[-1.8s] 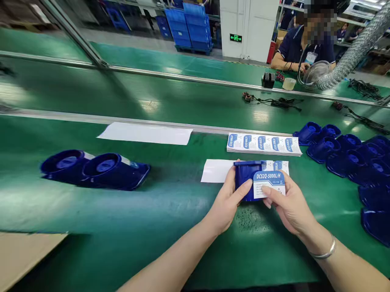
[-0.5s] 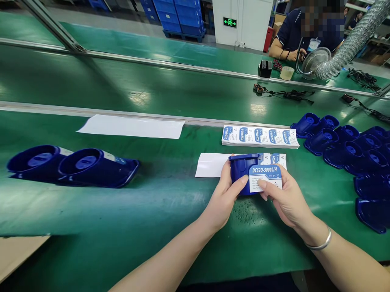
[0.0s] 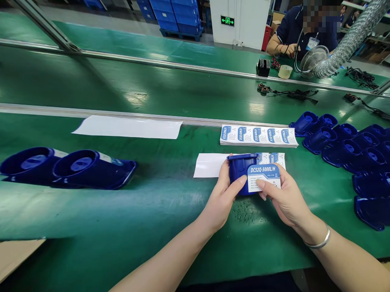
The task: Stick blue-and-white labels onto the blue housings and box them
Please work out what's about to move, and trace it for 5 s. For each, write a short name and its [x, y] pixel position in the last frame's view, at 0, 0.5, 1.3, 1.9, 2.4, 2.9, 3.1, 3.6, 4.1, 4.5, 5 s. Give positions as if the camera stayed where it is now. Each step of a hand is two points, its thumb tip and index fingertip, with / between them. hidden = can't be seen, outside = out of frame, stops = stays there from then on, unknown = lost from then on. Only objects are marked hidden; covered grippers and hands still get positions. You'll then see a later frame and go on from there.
blue-and-white label: [264, 178] [264, 177] [263, 178] [264, 178] [263, 178] [263, 179] [261, 179] [263, 178] [264, 178] [261, 176] [254, 178]
left hand: [247, 172]/[240, 152] [247, 172]/[238, 152] [248, 172]/[238, 151] [247, 173]/[238, 151] [247, 172]/[239, 152] [246, 170]/[240, 153] [248, 170]/[240, 155] [251, 178]/[236, 152] [254, 185]/[238, 154] [244, 171]/[237, 152] [241, 166]/[242, 157]
right hand: [257, 181]/[263, 176] [257, 181]/[263, 175] [257, 181]/[263, 176] [257, 181]/[263, 176] [256, 180]/[263, 176] [256, 181]/[261, 176] [254, 182]/[260, 177] [259, 181]/[263, 174] [265, 176]/[263, 174] [269, 176]/[265, 173] [274, 175]/[273, 190]

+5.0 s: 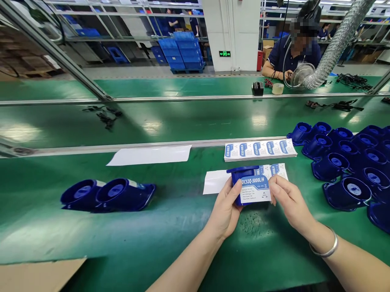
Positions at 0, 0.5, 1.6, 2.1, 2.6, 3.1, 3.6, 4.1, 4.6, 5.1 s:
blue plastic housing: [246, 186] [248, 186] [249, 190] [248, 194] [247, 192] [246, 191] [250, 194] [251, 194] [241, 189] [244, 189]
blue-and-white label: [255, 189] [256, 189] [252, 195] [250, 200] [247, 197] [244, 196] [243, 198] [246, 198] [242, 195] [247, 196]
left hand: [242, 179]/[244, 171] [245, 179]/[248, 171] [240, 183]/[248, 181] [236, 185]/[249, 183] [237, 181]/[254, 184] [238, 180]/[255, 185] [243, 182]/[267, 191] [242, 180]/[266, 191] [231, 179]/[241, 170] [233, 184]/[237, 169]
right hand: [270, 185]/[273, 199] [264, 187]/[276, 203] [262, 190]/[274, 207] [259, 197]/[271, 212] [255, 198]/[272, 212] [259, 195]/[272, 214] [276, 180]/[280, 199] [281, 177]/[276, 176] [270, 185]/[261, 183] [268, 185]/[260, 185]

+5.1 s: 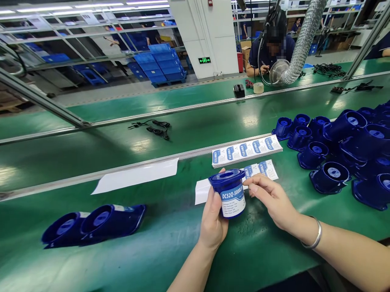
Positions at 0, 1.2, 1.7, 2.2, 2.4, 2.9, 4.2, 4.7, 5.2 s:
blue-and-white label: [233, 200] [239, 200] [237, 196] [236, 195] [239, 196] [241, 193] [246, 194] [249, 189] [250, 193]
left hand: [217, 191]/[223, 175] [225, 192]/[227, 174] [222, 187]/[232, 176] [222, 185]/[235, 179] [225, 190]/[233, 176] [237, 193]/[226, 171] [238, 190]/[222, 172] [241, 194]/[232, 175] [236, 191]/[230, 173]
right hand: [250, 185]/[244, 187] [249, 183]/[252, 191] [247, 183]/[249, 185] [244, 185]/[248, 190] [247, 184]/[252, 191] [251, 180]/[256, 189] [251, 189]/[256, 201] [248, 187]/[253, 188] [246, 184]/[248, 182]

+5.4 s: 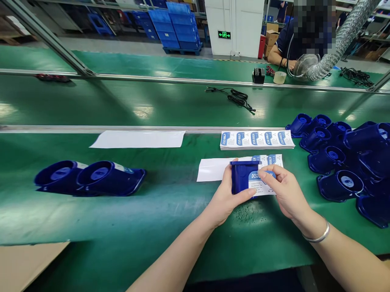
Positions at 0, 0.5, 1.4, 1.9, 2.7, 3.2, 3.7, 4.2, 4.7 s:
blue plastic housing: [245, 179] [246, 179] [246, 180] [246, 179] [241, 178] [232, 173] [244, 178] [247, 182] [246, 185]
blue-and-white label: [263, 182] [262, 187] [263, 187] [263, 186] [251, 185] [247, 173] [253, 180] [253, 185] [251, 190]
left hand: [255, 187]/[240, 160] [256, 186]/[244, 164] [256, 192]/[246, 163] [256, 193]/[246, 164] [238, 169]/[243, 160] [229, 166]/[229, 154] [241, 176]/[244, 167] [245, 180]/[244, 167] [241, 183]/[244, 169]
right hand: [259, 172]/[259, 175] [262, 184]/[259, 187] [262, 176]/[265, 180] [261, 176]/[263, 180] [262, 203]/[241, 190] [275, 169]/[270, 175] [265, 173]/[275, 188] [269, 176]/[278, 193] [264, 179]/[273, 196]

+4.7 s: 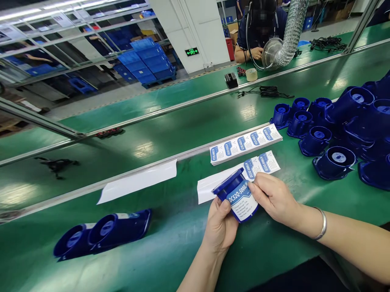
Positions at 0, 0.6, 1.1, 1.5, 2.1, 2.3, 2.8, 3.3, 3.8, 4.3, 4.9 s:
blue plastic housing: [238, 195] [235, 196] [247, 206] [252, 212] [251, 210] [249, 211] [250, 209] [251, 204] [252, 201] [253, 198] [254, 196]
blue-and-white label: [242, 200] [234, 202] [245, 211] [251, 219] [249, 217] [248, 217] [251, 215] [250, 210] [251, 206] [252, 202] [253, 202]
left hand: [228, 197]/[234, 180] [221, 185]/[244, 182] [235, 186]/[260, 198] [244, 194]/[262, 197] [261, 201]/[260, 191] [262, 206]/[258, 194] [251, 199]/[259, 188] [243, 187]/[255, 184] [258, 197]/[258, 182] [266, 206]/[257, 184] [243, 186]/[250, 182]
right hand: [251, 186]/[264, 200] [261, 169]/[255, 170] [258, 180]/[237, 176] [257, 187]/[236, 187] [249, 188]/[239, 174] [249, 190]/[238, 175] [252, 183]/[243, 167] [256, 183]/[244, 168] [254, 177]/[250, 158] [252, 178]/[249, 158] [259, 172]/[252, 157]

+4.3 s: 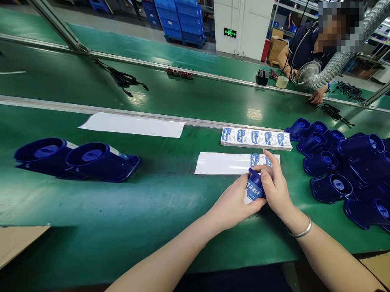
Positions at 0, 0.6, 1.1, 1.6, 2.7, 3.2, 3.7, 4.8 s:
blue plastic housing: [255, 188] [259, 186] [259, 184] [261, 184] [270, 182] [269, 184] [263, 181] [128, 175]
blue-and-white label: [253, 191] [255, 191] [256, 188] [258, 187] [262, 187] [260, 187] [251, 182] hidden
left hand: [267, 199]/[261, 178] [254, 173]/[257, 174] [267, 194]/[262, 175] [252, 171]/[257, 172] [256, 175]/[258, 169] [264, 193]/[257, 169] [262, 184]/[254, 168] [154, 165]/[133, 153]
right hand: [262, 171]/[264, 152] [273, 167]/[268, 152] [269, 167]/[270, 151] [272, 163]/[270, 149] [276, 163]/[274, 149] [267, 165]/[271, 149] [263, 168]/[266, 152] [262, 170]/[261, 158]

